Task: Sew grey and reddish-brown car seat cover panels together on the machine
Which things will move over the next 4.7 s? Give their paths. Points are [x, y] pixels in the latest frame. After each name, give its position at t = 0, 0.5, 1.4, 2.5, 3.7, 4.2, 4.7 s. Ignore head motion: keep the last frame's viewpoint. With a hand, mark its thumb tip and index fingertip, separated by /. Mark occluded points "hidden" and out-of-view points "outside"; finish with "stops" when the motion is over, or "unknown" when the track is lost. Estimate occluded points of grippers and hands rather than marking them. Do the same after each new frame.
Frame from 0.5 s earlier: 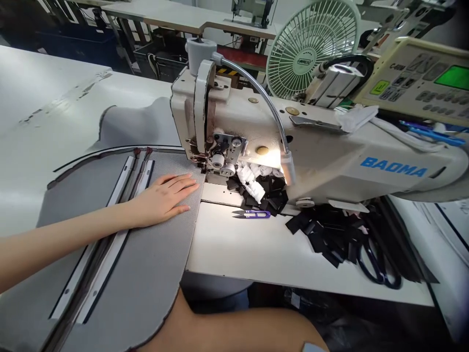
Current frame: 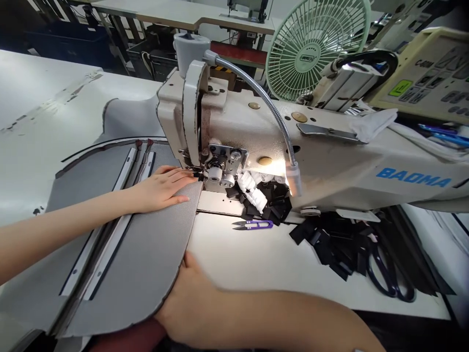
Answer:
grey seat cover panel with white strips: [117, 225] [127, 199] [132, 187] [136, 166] [141, 147] [138, 145] hidden
reddish-brown seat cover panel: [132, 340] [144, 304] [139, 307] [141, 274] [110, 279] [122, 272] [244, 287]
left hand: [188, 198]/[195, 182] [191, 179]/[185, 179] [149, 253]/[191, 225] [174, 201]/[196, 201] [164, 193]/[179, 190] [126, 273]/[149, 253] [226, 270]/[238, 288]
right hand: [154, 297]/[141, 293] [176, 267]/[170, 267] [176, 264]/[176, 267] [196, 217]/[192, 213] [208, 198]/[198, 194] [203, 192]/[192, 193] unknown

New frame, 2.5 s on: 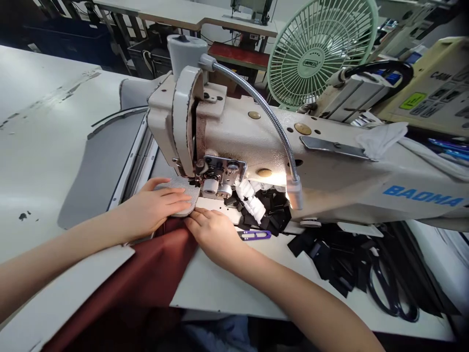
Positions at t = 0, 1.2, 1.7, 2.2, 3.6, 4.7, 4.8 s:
grey seat cover panel with white strips: [128, 171] [134, 151] [130, 149] hidden [141, 146] [133, 146] [131, 147]
reddish-brown seat cover panel: [128, 288] [95, 295] [109, 285] [236, 314] [171, 289] [163, 304] [164, 304]
left hand: [168, 208]/[191, 209] [155, 202]/[173, 197] [113, 285]/[139, 264] [217, 297]/[230, 312] [159, 201]/[171, 196] [186, 192]/[189, 190] [186, 190]/[189, 190]
right hand: [190, 225]/[187, 220] [204, 205]/[194, 200] [198, 199]/[187, 199] unknown

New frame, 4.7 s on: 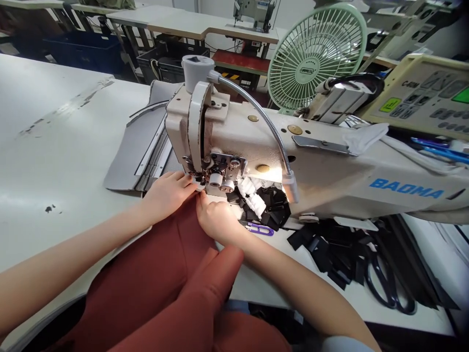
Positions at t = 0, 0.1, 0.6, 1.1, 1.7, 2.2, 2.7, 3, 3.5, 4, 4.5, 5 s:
grey seat cover panel with white strips: [147, 147] [145, 148] [150, 150] [137, 139] [119, 138] [102, 138] [100, 148] [98, 155] [102, 148] [107, 169] [112, 161] [114, 161]
reddish-brown seat cover panel: [172, 288] [173, 289] [162, 293] [148, 280] [139, 276] [130, 275] [134, 276] [143, 274] [137, 289] [136, 284] [155, 270] [158, 271]
left hand: [193, 189]/[195, 188] [193, 187]/[195, 187] [195, 189]/[198, 191] [145, 170]/[160, 173] unknown
right hand: [206, 209]/[199, 196] [206, 207]/[200, 194] [204, 207]/[199, 196] [195, 230]/[185, 207] [191, 223]/[183, 204] [184, 225]/[179, 206] [185, 225]/[175, 211] [188, 218]/[180, 207] [173, 299]/[156, 286] [172, 301]/[155, 279] [179, 266]/[164, 254] [180, 264]/[165, 250]

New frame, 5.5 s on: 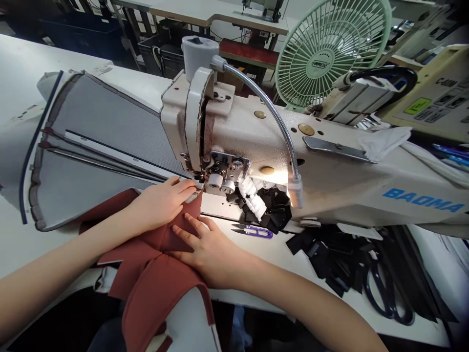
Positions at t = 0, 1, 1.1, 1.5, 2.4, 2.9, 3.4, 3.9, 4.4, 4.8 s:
grey seat cover panel with white strips: [106, 152] [100, 161] [104, 161] [105, 155] [104, 154] [104, 153] [110, 152] [114, 140] [119, 137] [118, 136]
reddish-brown seat cover panel: [158, 274] [158, 272] [155, 272] [160, 261] [164, 266] [164, 261] [167, 258] [179, 243] [185, 271] [284, 188]
left hand: [180, 199]/[194, 191] [186, 201]/[198, 195] [187, 200]/[197, 196] [189, 191]/[197, 191] [189, 193]/[198, 187] [190, 191]/[196, 190] [182, 205]/[194, 206] [194, 189]/[197, 194] [186, 261]/[187, 258] [167, 228]/[188, 202]
right hand: [184, 267]/[167, 252] [179, 253]/[163, 238] [179, 253]/[163, 237] [183, 240]/[167, 225] [185, 233]/[172, 223] [186, 227]/[175, 219] [187, 228]/[182, 217] [190, 212]/[188, 203] [194, 207]/[190, 197] unknown

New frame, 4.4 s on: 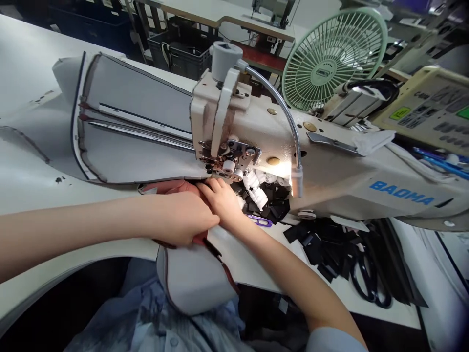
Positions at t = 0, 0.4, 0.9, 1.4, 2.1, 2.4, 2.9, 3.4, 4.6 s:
grey seat cover panel with white strips: [139, 125] [138, 125] [136, 124] [134, 126] [136, 124] [138, 119] [137, 118] [136, 120] [106, 153]
reddish-brown seat cover panel: [194, 249] [293, 168] [233, 271] [223, 281] [192, 277] [193, 272] [195, 268] [189, 266] [212, 281]
left hand: [197, 239]/[198, 236] [196, 197]/[206, 183] [190, 220]/[192, 194] [175, 224]/[189, 199] [196, 185]/[198, 187] [194, 181]/[198, 185] [199, 178]/[203, 179] [190, 177]/[203, 177] [198, 178]/[203, 182]

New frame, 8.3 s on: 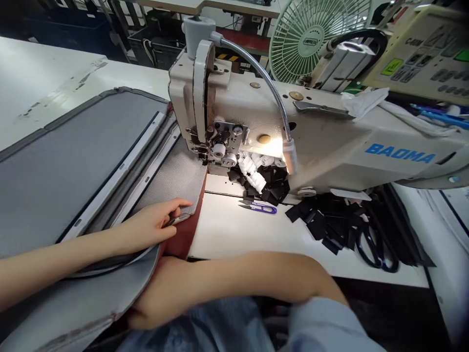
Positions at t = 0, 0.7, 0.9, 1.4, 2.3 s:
grey seat cover panel with white strips: [114, 186] [119, 176] [124, 168] [129, 154] [130, 150]
reddish-brown seat cover panel: [158, 264] [156, 265] [160, 255] [168, 231] [162, 234]
left hand: [171, 230]/[191, 207] [175, 222]/[196, 204] [180, 212]/[197, 201] [189, 192]/[202, 184] [190, 186]/[203, 180]
right hand: [129, 314]/[133, 289] [179, 257]/[169, 250] [185, 248]/[172, 241] [191, 223]/[180, 219] [185, 243]/[185, 243]

